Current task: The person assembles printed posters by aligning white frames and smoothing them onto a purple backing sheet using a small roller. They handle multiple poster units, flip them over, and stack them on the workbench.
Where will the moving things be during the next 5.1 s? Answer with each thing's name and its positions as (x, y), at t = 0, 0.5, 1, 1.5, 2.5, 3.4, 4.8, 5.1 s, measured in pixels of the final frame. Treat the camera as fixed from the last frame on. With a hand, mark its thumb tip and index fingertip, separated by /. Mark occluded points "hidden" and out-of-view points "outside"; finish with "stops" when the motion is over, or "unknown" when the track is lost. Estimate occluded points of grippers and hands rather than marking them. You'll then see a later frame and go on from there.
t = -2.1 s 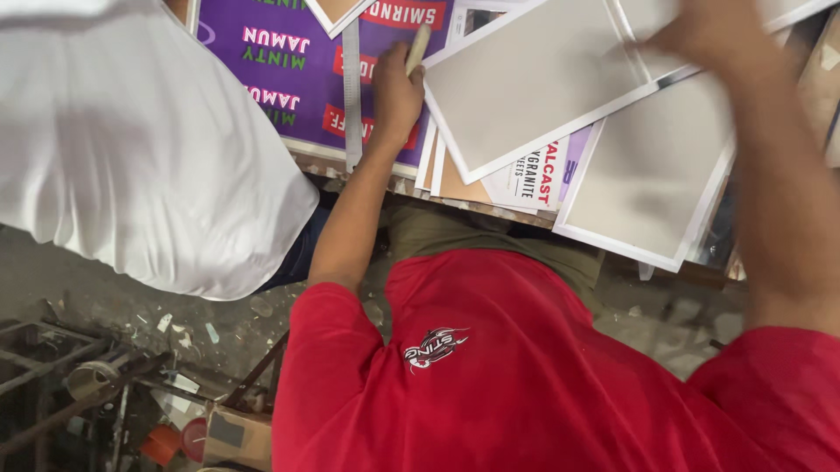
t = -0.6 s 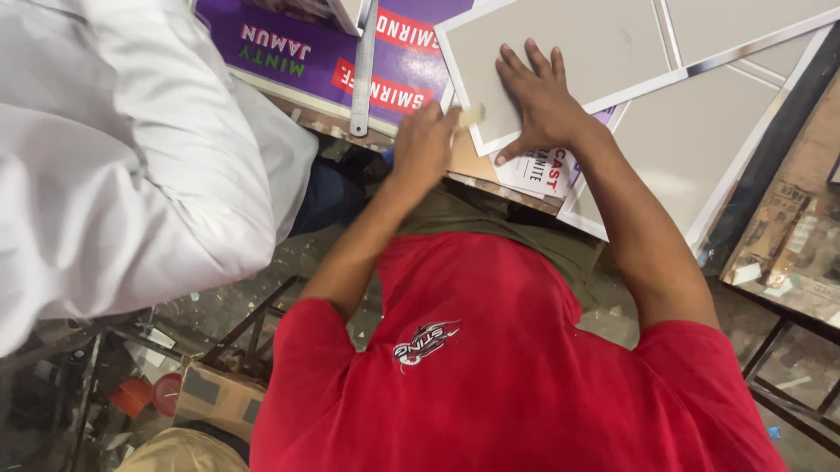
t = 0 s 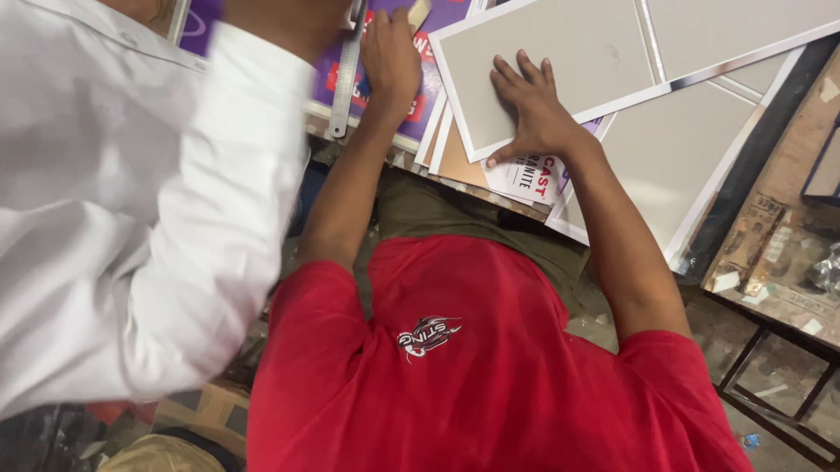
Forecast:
cream creasing tool with blue handle: (407, 29) (443, 52) (441, 157) (520, 146) (596, 168) (506, 106) (672, 94) (681, 73)
Walcast printed cover board with grey back: (646, 29) (644, 33) (613, 99) (607, 129) (638, 124) (661, 154) (636, 148) (643, 144)
left hand: (409, 27)/(403, 22) (439, 18)/(431, 26) (436, 128)/(448, 126) (518, 157)/(515, 140) (591, 185)/(577, 170) (508, 124)/(494, 118) (674, 109)/(654, 98) (678, 86)/(663, 73)
right hand: (492, 173)/(492, 72) (486, 175)/(486, 93) (734, 208)/(712, 200) outside (768, 85)/(734, 89) (776, 82)/(732, 90) (787, 77)/(719, 106) (795, 88)/(729, 105)

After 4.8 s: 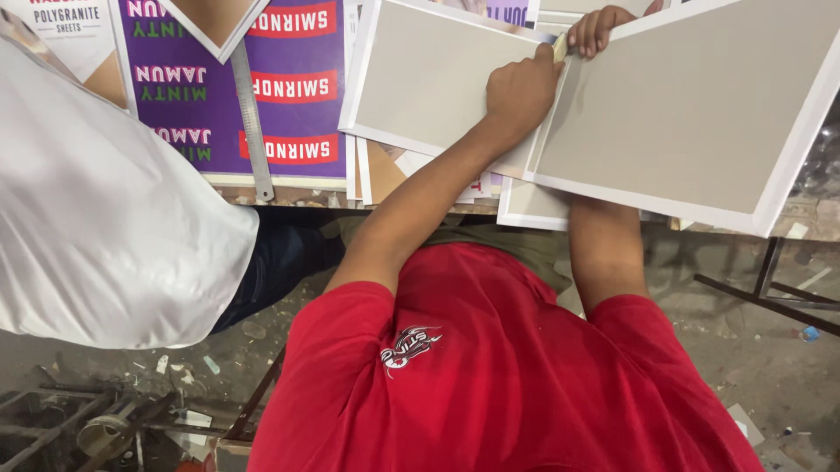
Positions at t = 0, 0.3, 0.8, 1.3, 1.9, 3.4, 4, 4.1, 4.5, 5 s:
cream creasing tool with blue handle: (556, 52) (558, 30) (494, 30) (429, 30) (404, 153) (489, 99) outside outside (578, 8) outside
Walcast printed cover board with grey back: (551, 111) (553, 106) (585, 126) (632, 131) (638, 123) (626, 65) outside outside outside outside
left hand: (564, 65)/(543, 62) (560, 43)/(543, 36) (419, 21)/(410, 21) (452, 37)/(458, 22) (428, 168)/(432, 160) (508, 89)/(501, 126) outside outside outside outside
right hand: outside/(607, 45) (664, 2)/(613, 41) (713, 17)/(653, 64) (716, 20)/(684, 58) (685, 39)/(669, 56) (805, 43)/(742, 57) (733, 92)/(711, 44) (725, 96)/(740, 30) (618, 47)/outside (629, 64)/(692, 43)

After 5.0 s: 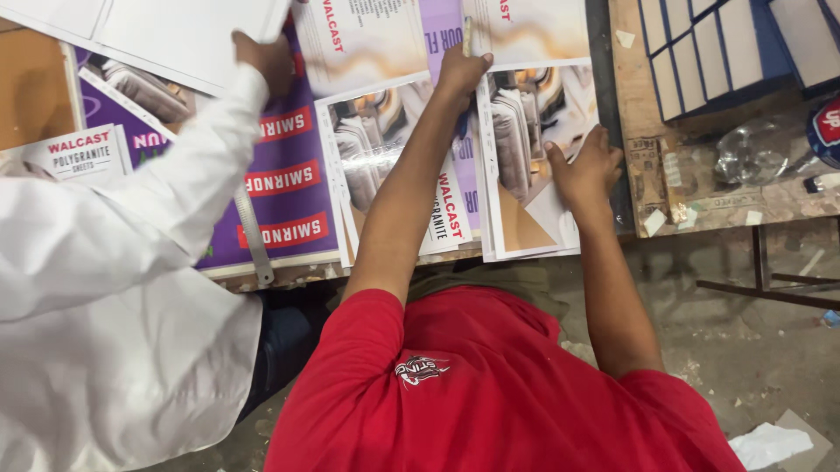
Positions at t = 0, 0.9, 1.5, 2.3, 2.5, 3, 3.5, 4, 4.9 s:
cream creasing tool with blue handle: (466, 59) (363, 140) (349, 138) (495, 145) (499, 138) (480, 115) (472, 85) (458, 69) (392, 218)
Walcast printed cover board with grey back: (535, 66) (536, 71) (544, 84) (549, 89) (539, 89) (548, 89) (542, 98) (540, 91) (477, 93)
Walcast printed cover board with grey back: (488, 243) hidden hidden hidden hidden (494, 310) (530, 297) (536, 283) outside
Walcast printed cover board with grey back: (370, 87) (370, 87) (387, 96) (383, 104) stops
left hand: (490, 57)/(485, 49) (393, 118)/(348, 116) (378, 137)/(343, 143) (510, 144)/(488, 123) (509, 134)/(485, 117) (506, 109)/(505, 116) (491, 79)/(495, 85) (483, 60)/(483, 63) (393, 195)/(406, 190)
right hand: (548, 149)/(599, 127) (555, 153)/(601, 130) (434, 178)/(464, 148) (569, 161)/(620, 149) (570, 153)/(606, 155) (580, 145)/(613, 151) (575, 155)/(591, 149) (598, 196)/(596, 160) (520, 215)/(539, 171)

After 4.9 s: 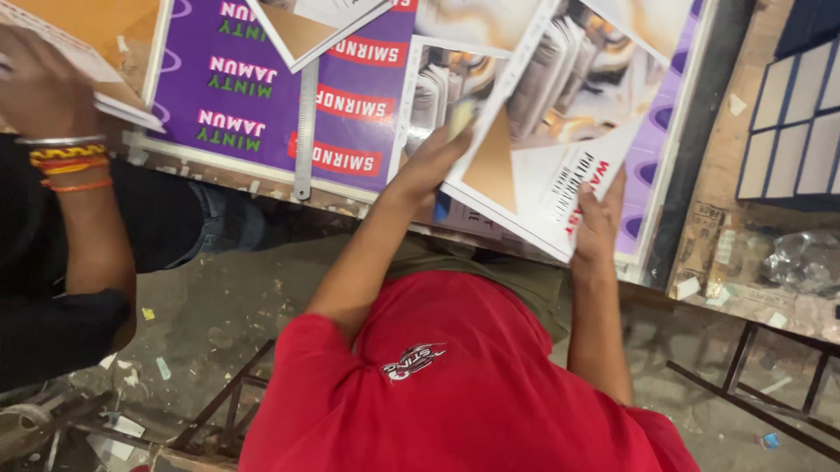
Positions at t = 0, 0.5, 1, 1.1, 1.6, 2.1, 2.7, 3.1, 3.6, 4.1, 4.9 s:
cream creasing tool with blue handle: (453, 151) (372, 241) (329, 254) (331, 253) (362, 245) (364, 254) (356, 244) (364, 258) (455, 114) (496, 67) (499, 63)
Walcast printed cover board with grey back: (591, 46) (377, 67) (341, 72) (344, 68) (370, 63) (393, 64) (405, 67) (408, 62) (403, 10) stops
Walcast printed cover board with grey back: (505, 229) (337, 223) (268, 231) (267, 229) hidden hidden hidden hidden hidden hidden hidden
Walcast printed cover board with grey back: (457, 52) (457, 52) (462, 71) (470, 70) (545, 97) (547, 97) (552, 97) (558, 95) (568, 84) (570, 76) (567, 46)
left hand: (466, 125)/(475, 129) (355, 194)/(347, 177) (306, 214)/(298, 195) (307, 213)/(297, 193) (354, 208)/(349, 196) (369, 212)/(371, 213) (360, 213)/(356, 212) (362, 222)/(361, 226) (451, 124)/(452, 105) (511, 48)/(503, 44) (505, 70)/(493, 62)
right hand: (579, 187)/(611, 151) (441, 161)/(439, 133) (374, 200)/(376, 156) (389, 205)/(396, 167) (449, 225)/(465, 190) (465, 215)/(470, 194) (466, 216)/(471, 193) (468, 215)/(473, 194) (470, 256)/(513, 201) (472, 255)/(496, 213) (549, 164)/(616, 152)

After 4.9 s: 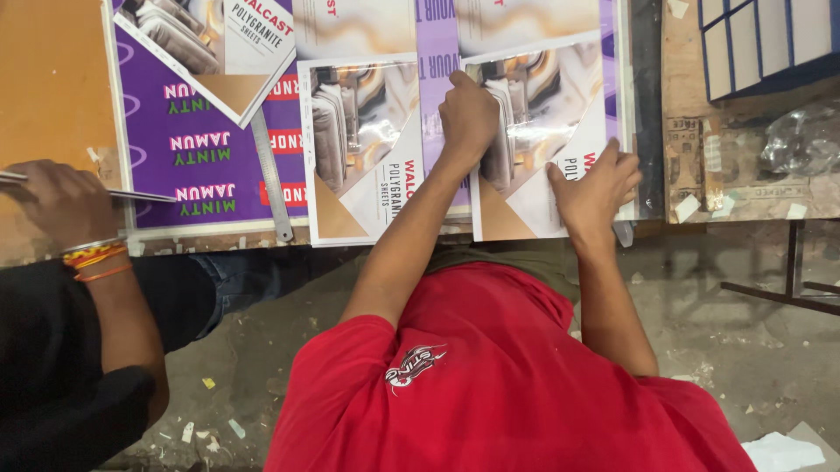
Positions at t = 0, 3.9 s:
Walcast printed cover board with grey back: (532, 50) (571, 132)
left hand: (478, 92)/(464, 88) (514, 101)/(524, 89)

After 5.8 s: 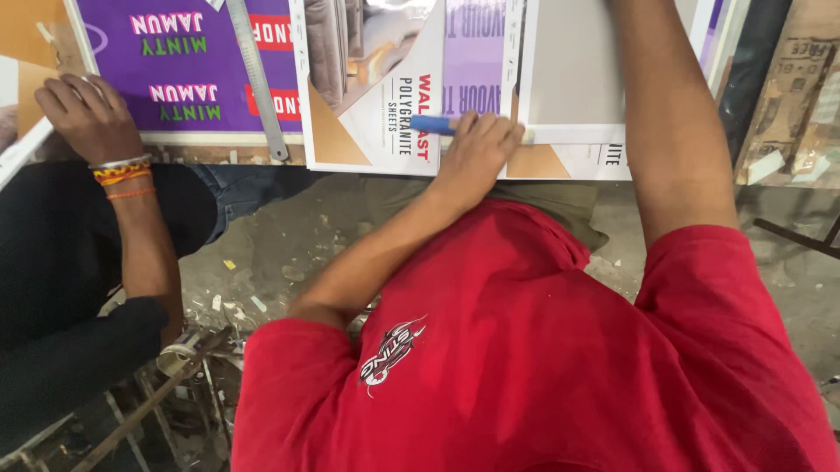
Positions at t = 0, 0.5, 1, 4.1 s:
cream creasing tool with blue handle: (470, 130) (494, 11) hidden (615, 40)
Walcast printed cover board with grey back: (591, 33) outside outside (606, 2)
left hand: (504, 150)/(519, 130) (506, 24)/outside outside (656, 60)/(668, 44)

